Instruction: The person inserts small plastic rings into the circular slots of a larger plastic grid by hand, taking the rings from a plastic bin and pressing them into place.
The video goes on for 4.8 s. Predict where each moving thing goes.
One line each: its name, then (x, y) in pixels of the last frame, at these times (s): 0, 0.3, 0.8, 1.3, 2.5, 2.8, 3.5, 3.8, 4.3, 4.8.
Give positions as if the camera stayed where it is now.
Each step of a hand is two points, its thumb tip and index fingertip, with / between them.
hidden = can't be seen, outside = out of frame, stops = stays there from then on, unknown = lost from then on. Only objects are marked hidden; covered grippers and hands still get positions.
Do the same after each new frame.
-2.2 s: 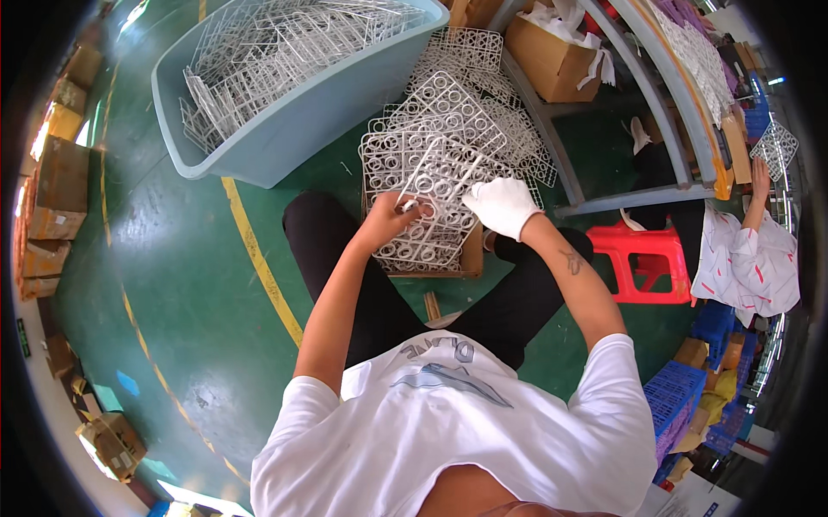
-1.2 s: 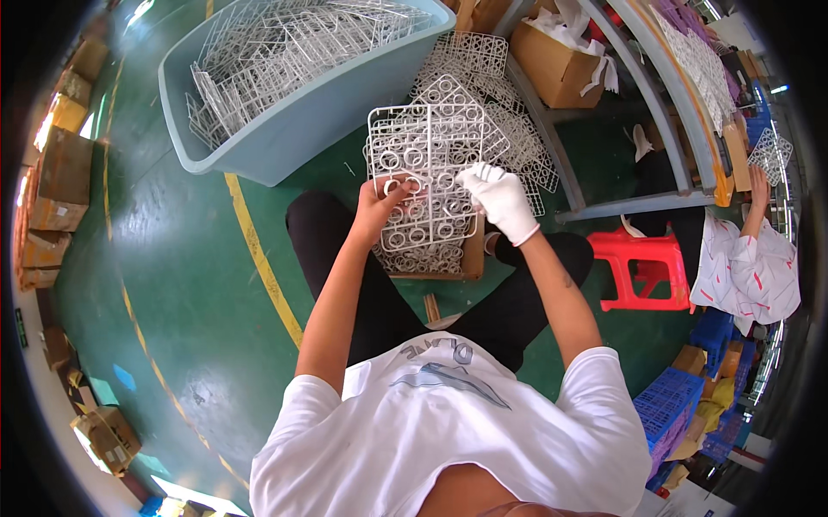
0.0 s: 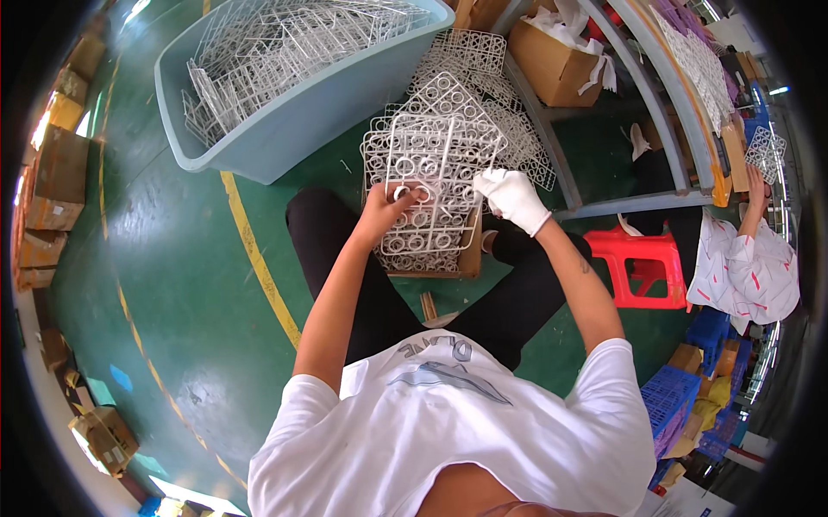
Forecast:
white plastic ring grid: (436, 181) (430, 180) (410, 167) (411, 166) (438, 208) (387, 200) (389, 187) (402, 194) (399, 186) (396, 211)
left hand: (412, 193)/(417, 193) (412, 188)/(416, 189) (394, 178)/(400, 173) (385, 179)/(390, 175) (413, 239)/(414, 231) (373, 216)/(376, 212) (369, 201)/(380, 199) (385, 204)/(396, 203) (375, 197)/(382, 189) (355, 176)/(373, 161)
right hand: (472, 192)/(476, 202) (456, 184)/(451, 189) (447, 225)/(451, 227) (452, 224)/(448, 234) (416, 261)/(419, 230) (430, 253)/(430, 241) (420, 238)/(415, 242) (417, 236)/(427, 258) (384, 247)/(389, 244) (392, 254)/(395, 266)

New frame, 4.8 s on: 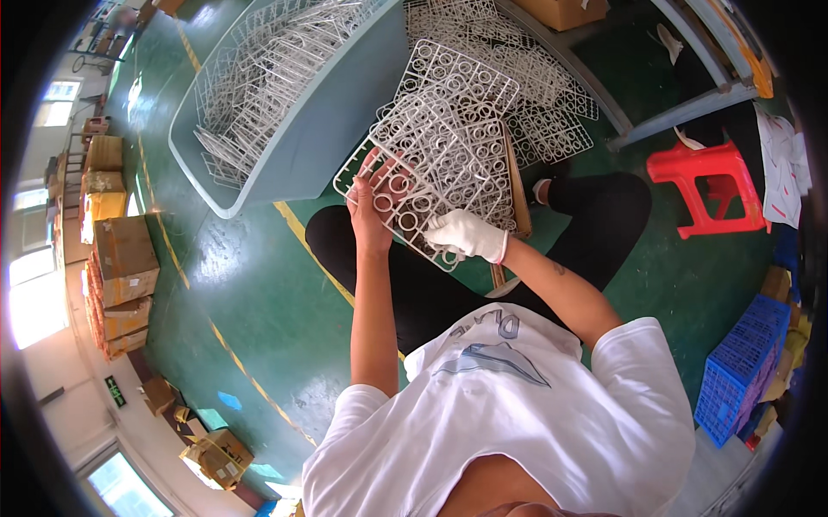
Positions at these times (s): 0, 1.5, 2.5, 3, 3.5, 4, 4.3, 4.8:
white plastic ring grid: (414, 194) (421, 180) (416, 172) (433, 188) (435, 161) (440, 181) (394, 163) (207, 125)
left hand: (357, 176)/(376, 153) (372, 157)/(397, 156) (371, 162)/(393, 162) (381, 160)/(404, 161) (371, 159)/(399, 152) (386, 164)/(412, 162) (332, 166)/(357, 159) (178, 170)/(183, 148)
right hand: (426, 235)/(432, 246) (429, 206)/(432, 196) (422, 240)/(436, 257) (415, 189)/(414, 186) (415, 202)/(403, 188) (418, 194)/(412, 206) (444, 173)/(438, 190) (481, 214)/(480, 222)

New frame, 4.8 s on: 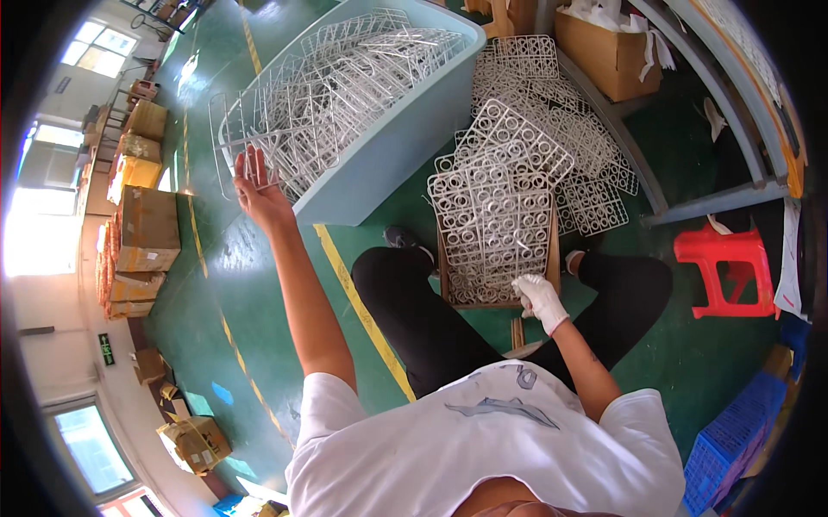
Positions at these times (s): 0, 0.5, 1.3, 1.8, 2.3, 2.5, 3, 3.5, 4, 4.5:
white plastic ring grid: (269, 140) (256, 87) hidden hidden hidden hidden hidden hidden hidden hidden
white plastic ring grid: (498, 222) (498, 222) (498, 222) (498, 222) (498, 222) (514, 241) (519, 236) (499, 226) (464, 216) (473, 222)
left hand: (233, 179)/(240, 157) (230, 109)/(234, 99) (411, 174)/(413, 139) (517, 286)/(519, 276) (494, 219)/(484, 189) (497, 243)/(495, 223) (495, 256)/(515, 242) (478, 232)/(479, 208) (451, 236)/(460, 220) (459, 235)/(463, 223)
right hand: (516, 280)/(515, 288) (515, 277)/(515, 286) (519, 254)/(498, 257) (533, 266)/(499, 282) (561, 269)/(534, 269) (558, 266)/(550, 260) (556, 238)/(566, 216) (543, 215)/(539, 216) (545, 203)/(551, 190) (493, 262)/(499, 262)

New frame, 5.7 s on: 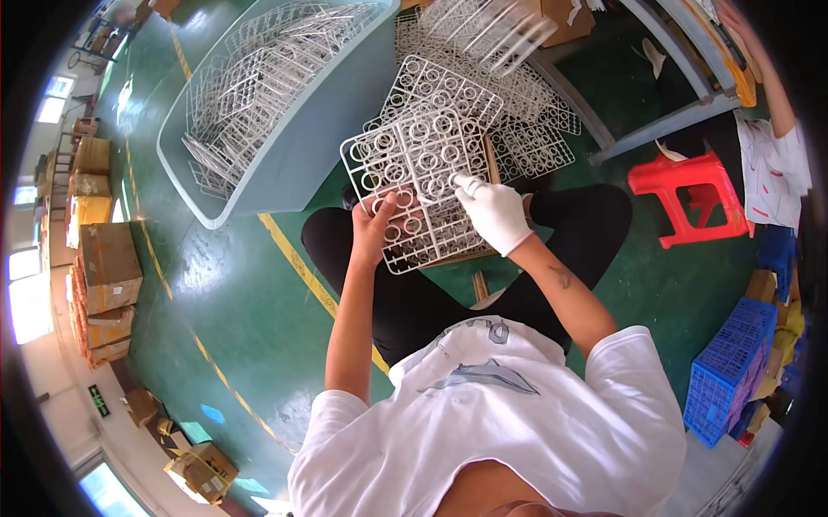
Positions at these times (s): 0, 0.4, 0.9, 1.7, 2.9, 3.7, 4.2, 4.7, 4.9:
white plastic ring grid: (418, 187) (414, 188) (427, 193) (424, 196) (432, 202) (434, 208) (409, 198) (449, 192) (453, 192)
stack of small white plastic rings: (466, 184) (491, 182) (453, 191) (469, 164) (472, 145) (459, 155) (473, 179) (424, 213) (427, 210)
left hand: (391, 194)/(402, 191) (388, 194)/(400, 190) (402, 198)/(410, 192) (398, 205)/(406, 198) (407, 204)/(415, 199) (414, 207)/(422, 204) (391, 205)/(398, 202) (436, 207)/(428, 178) (449, 219)/(432, 175)
right hand: (461, 193)/(464, 193) (485, 181)/(491, 205) (433, 204)/(438, 208) (467, 165)/(473, 183) (462, 152)/(464, 151) (447, 170)/(447, 159) (460, 192)/(463, 198) (445, 198)/(418, 218) (451, 184)/(416, 217)

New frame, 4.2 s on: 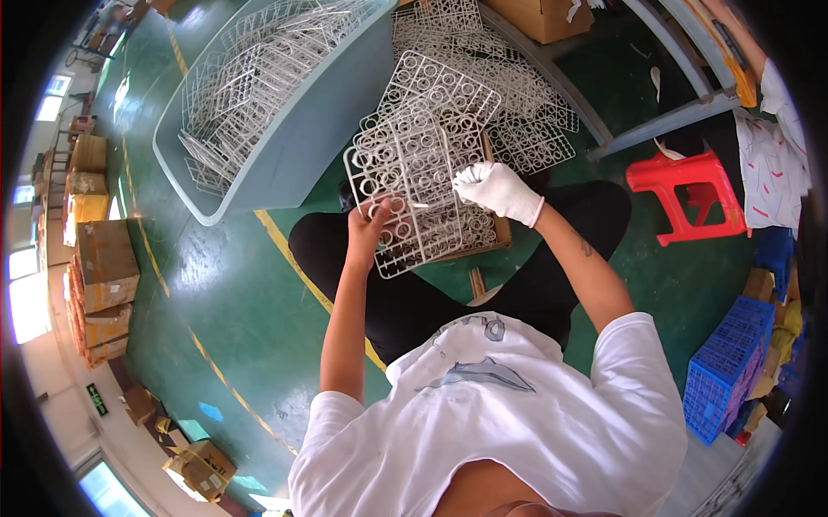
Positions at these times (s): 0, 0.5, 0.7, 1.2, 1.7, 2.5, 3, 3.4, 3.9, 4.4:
white plastic ring grid: (406, 194) (448, 188) (452, 187) (446, 192) (444, 191) (438, 198) (471, 235) (473, 233) (465, 219) (421, 196)
stack of small white plastic rings: (471, 174) (422, 209) (425, 206) (420, 207) (416, 200) (408, 198) (440, 224) (440, 230) hidden hidden
left hand: (388, 201)/(396, 198) (433, 203)/(426, 174) (447, 216)/(430, 171) (444, 214)/(428, 175) (440, 210)/(431, 184) (426, 196)/(424, 184) (424, 229)/(458, 227) (436, 232)/(449, 234) (442, 230)/(438, 212) (403, 211)/(401, 197)
right hand: (457, 188)/(460, 194) (443, 194)/(416, 214) (448, 180)/(413, 213) (444, 189)/(423, 213) (440, 196)/(435, 203) (476, 207)/(458, 202) (492, 214)/(486, 197) (499, 215)/(493, 195) (507, 221)/(507, 193) (488, 195)/(486, 189)

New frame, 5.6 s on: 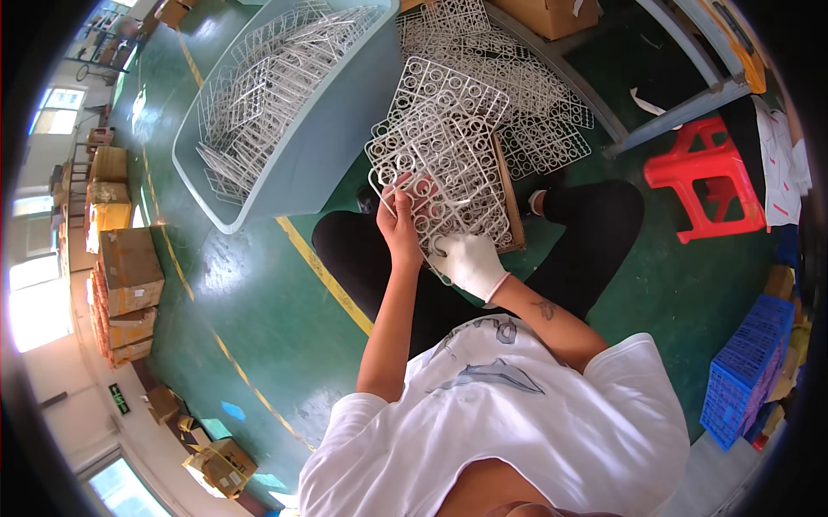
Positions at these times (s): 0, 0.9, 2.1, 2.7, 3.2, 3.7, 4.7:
white plastic ring grid: (433, 200) (452, 193) (450, 194) (453, 191) (452, 190) (455, 202) (432, 232)
left hand: (397, 189)/(407, 177) (413, 191)/(420, 178) (388, 186)/(389, 172) (395, 186)/(394, 172) (401, 184)/(399, 171) (394, 184)/(397, 170) (370, 230)/(370, 204)
right hand: (438, 255)/(442, 253) (450, 228)/(451, 217) (432, 236)/(432, 226) (435, 232)/(436, 222) (444, 234)/(448, 226) (452, 230)/(457, 225) (434, 303)/(442, 322)

